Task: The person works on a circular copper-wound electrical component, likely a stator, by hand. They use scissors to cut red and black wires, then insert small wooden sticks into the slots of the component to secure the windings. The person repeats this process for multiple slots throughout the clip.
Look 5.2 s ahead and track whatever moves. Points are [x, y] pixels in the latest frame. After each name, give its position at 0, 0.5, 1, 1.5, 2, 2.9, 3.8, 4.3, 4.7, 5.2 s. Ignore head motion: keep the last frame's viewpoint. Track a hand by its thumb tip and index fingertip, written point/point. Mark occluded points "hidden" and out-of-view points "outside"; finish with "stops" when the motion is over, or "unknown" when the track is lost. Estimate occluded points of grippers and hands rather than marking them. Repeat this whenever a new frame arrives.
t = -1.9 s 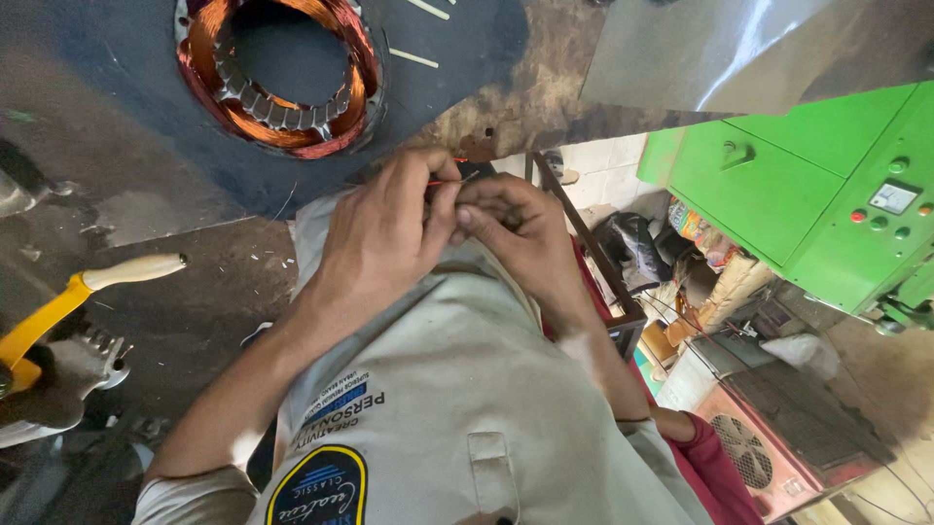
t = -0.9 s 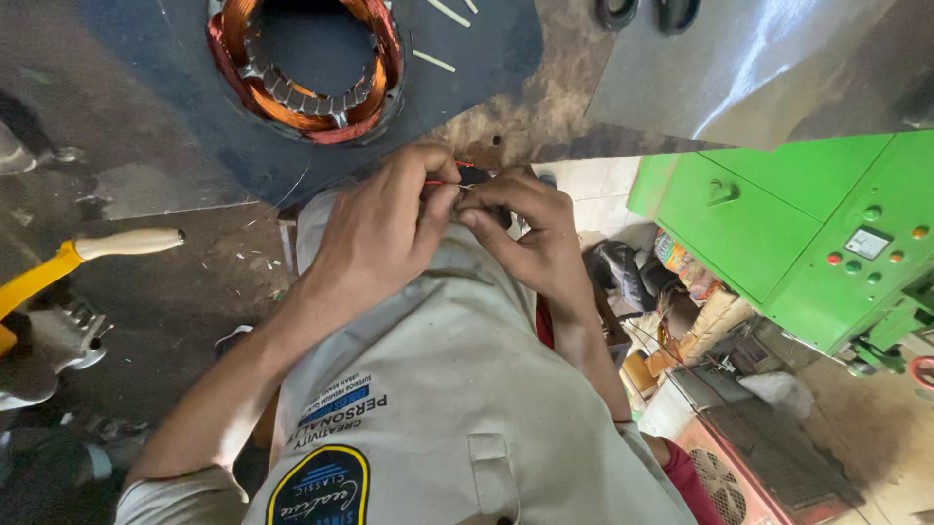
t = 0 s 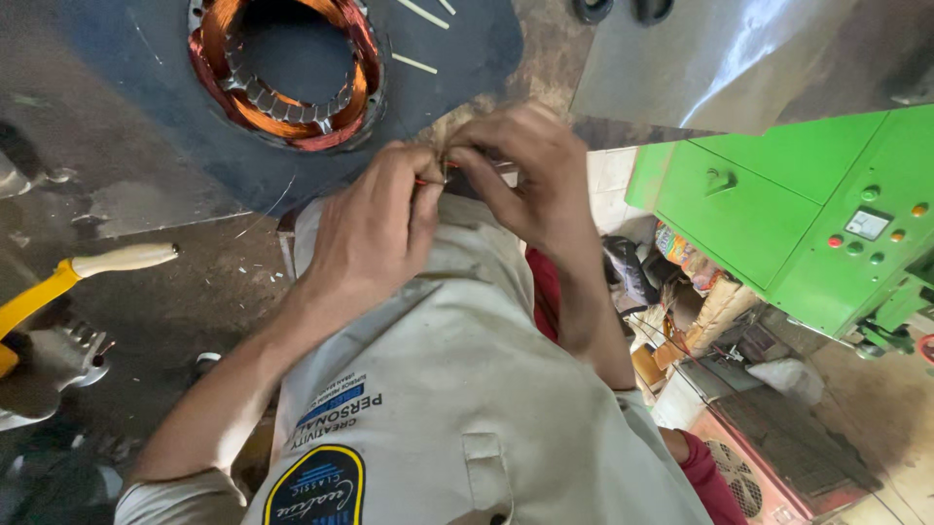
right hand: [443, 169]/[446, 153] [448, 205]/[449, 187] [451, 212]/[471, 172] [481, 176]/[486, 164] [463, 189]/[476, 171] [457, 191]/[471, 180] [455, 194]/[465, 181] [456, 167]/[459, 153] [457, 175]/[460, 159] [464, 187]/[469, 177]

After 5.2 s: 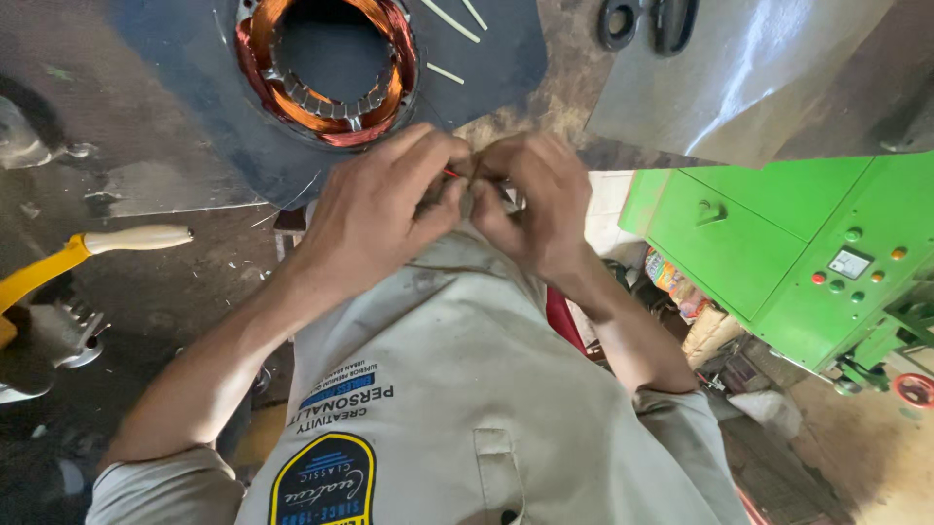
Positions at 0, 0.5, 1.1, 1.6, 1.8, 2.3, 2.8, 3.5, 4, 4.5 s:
red insulated wire: [451, 174] [452, 178] [459, 169] [453, 149] [449, 141] [468, 149] [467, 153] [488, 149] [451, 195] [514, 227]
black-handled scissors: [647, 22] [647, 22] [637, 2] [658, 32] [606, 154] [496, 208] [501, 196] outside outside outside
thin cream insulating sleeve: [445, 73] [445, 73] [445, 73] [445, 73] [445, 73] [445, 73] [445, 73] [445, 73] [522, 97] [608, 135]
left hand: [460, 194]/[456, 161] [463, 199]/[461, 168] [480, 192]/[474, 162] [472, 166]/[468, 136] [471, 154]/[463, 126] [482, 168]/[487, 136] [486, 169]/[486, 140] [450, 191]/[456, 151] [421, 148]/[429, 112] [462, 184]/[471, 148]
right hand: [484, 184]/[491, 173] [486, 187]/[497, 170] [631, 30]/outside [641, 67]/outside [587, 255]/[565, 206] [450, 328]/[496, 205] [452, 282]/[500, 202] [604, 40]/outside [537, 118]/[546, 96] [616, 160]/[596, 163]

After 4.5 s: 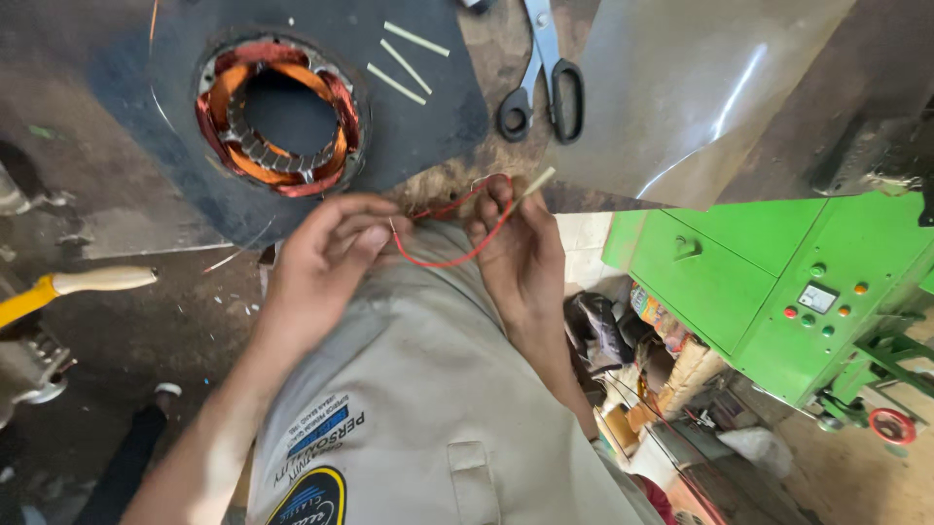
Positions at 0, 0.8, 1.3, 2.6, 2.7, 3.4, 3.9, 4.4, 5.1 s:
red insulated wire: [445, 262] [504, 166] [539, 355] [660, 218] [656, 215] [566, 165] [634, 211] [690, 233] [498, 244]
thin cream insulating sleeve: [537, 182] [394, 234] [660, 195] [670, 217] [667, 212] [614, 179] [668, 186] [596, 191] hidden
left hand: [391, 226]/[399, 196] outside [765, 136]/[715, 137] [607, 252]/[665, 199] [607, 247]/[668, 189] [547, 194]/[561, 153] [604, 237]/[617, 211] [592, 275]/[659, 187] [528, 266]/[525, 169]
right hand: [532, 201]/[518, 205] [421, 273]/[434, 252] [689, 251]/[718, 191] [683, 240]/[714, 226] [680, 240]/[711, 227] [617, 205]/[644, 183] [672, 212]/[699, 190] [572, 214]/[590, 191] [454, 128]/[451, 104]

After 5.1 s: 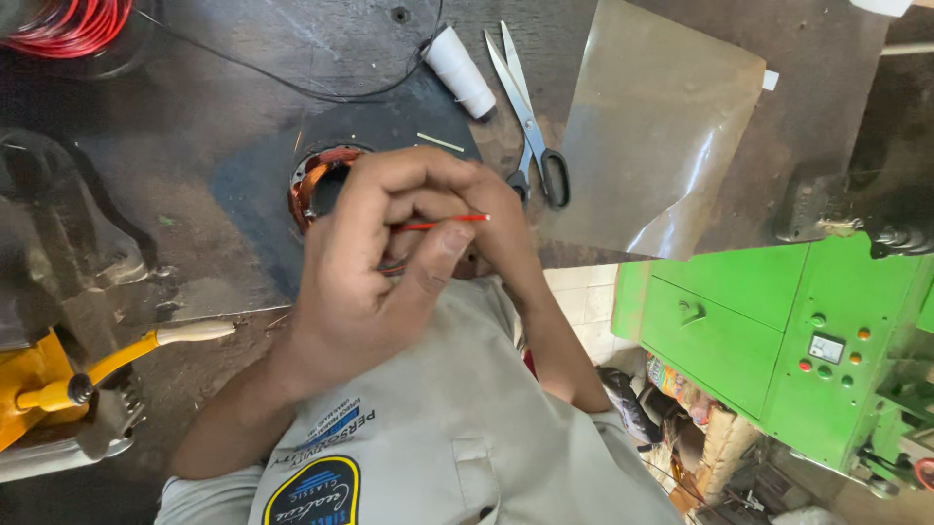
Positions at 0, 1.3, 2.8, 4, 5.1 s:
red insulated wire: [442, 222] [417, 250] [441, 402] [416, 329] [372, 287]
thin cream insulating sleeve: hidden hidden [370, 358] [402, 367] hidden
thin cream insulating sleeve: hidden [565, 265] hidden [352, 344] hidden
left hand: [459, 230]/[456, 179] [523, 264]/[557, 207] [414, 426]/[428, 386] [378, 361]/[366, 346] [359, 284]/[358, 276]
right hand: [444, 202]/[442, 186] [523, 262]/[527, 247] [454, 395]/[435, 361] [426, 273]/[425, 285] [395, 291]/[395, 283]

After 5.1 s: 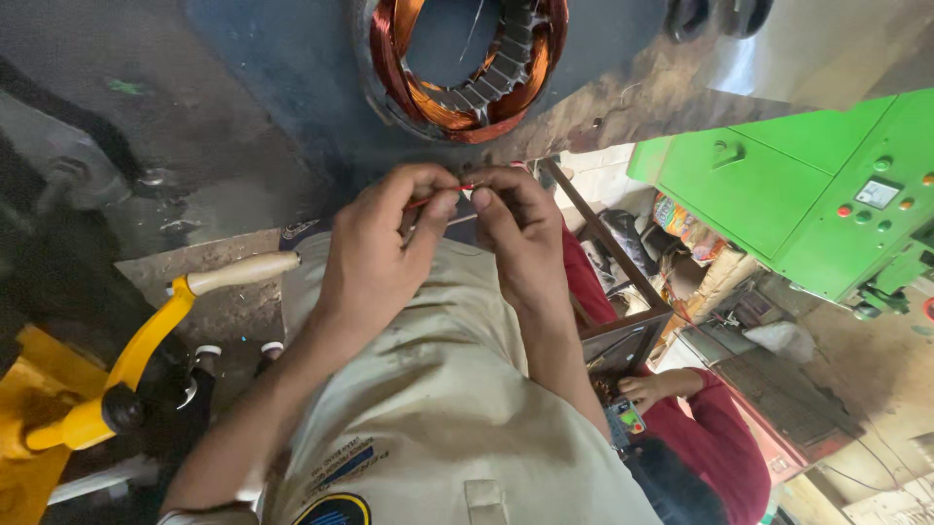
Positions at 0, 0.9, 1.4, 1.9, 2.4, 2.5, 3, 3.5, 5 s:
red insulated wire: [455, 191] [470, 166] [473, 172] [472, 186] [482, 177] [455, 185] [481, 173] [462, 173] [447, 159]
thin cream insulating sleeve: hidden [457, 200] [452, 199] [444, 192] [436, 191] [438, 189] [448, 180] hidden hidden
left hand: [448, 198]/[443, 182] [446, 191]/[464, 142] [447, 186]/[462, 145] [426, 192]/[440, 150] [428, 177]/[426, 149] [427, 181]/[431, 150] [440, 165]/[439, 139] [442, 164]/[437, 142] [443, 165]/[433, 146]
right hand: [482, 189]/[478, 175] [468, 187]/[470, 178] [474, 188]/[478, 180] [479, 164]/[496, 148] [453, 198]/[462, 184] [475, 158]/[489, 144] [444, 211]/[455, 196] [467, 166]/[481, 146] [465, 164]/[475, 139]

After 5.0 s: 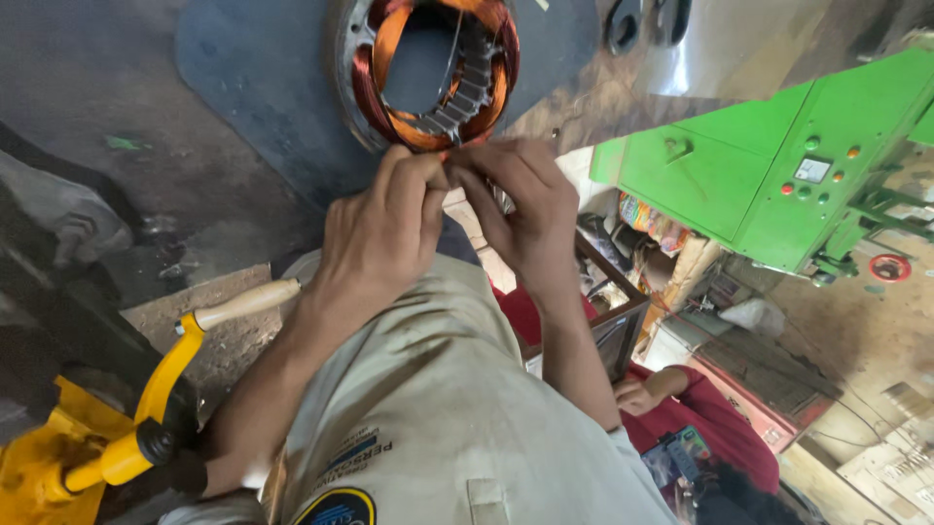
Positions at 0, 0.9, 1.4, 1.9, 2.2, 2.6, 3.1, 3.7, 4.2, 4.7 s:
red insulated wire: [447, 187] [457, 199] [461, 211] [468, 206] [459, 202] [453, 198] [476, 189] [462, 192] [482, 186] [469, 194]
left hand: [444, 192]/[434, 176] [450, 197]/[442, 178] [452, 205]/[450, 183] [446, 205]/[443, 184] [451, 203]/[445, 181] [446, 207]/[442, 185] [451, 202]/[446, 180] [451, 199]/[443, 186] stops
right hand: [463, 189]/[472, 167] [464, 204]/[467, 190] [468, 231]/[475, 217] [466, 214]/[471, 201] [458, 210]/[461, 194] [458, 212]/[463, 201] [471, 211]/[477, 200] [472, 194]/[474, 177] [465, 207]/[467, 189] [484, 205]/[485, 194]

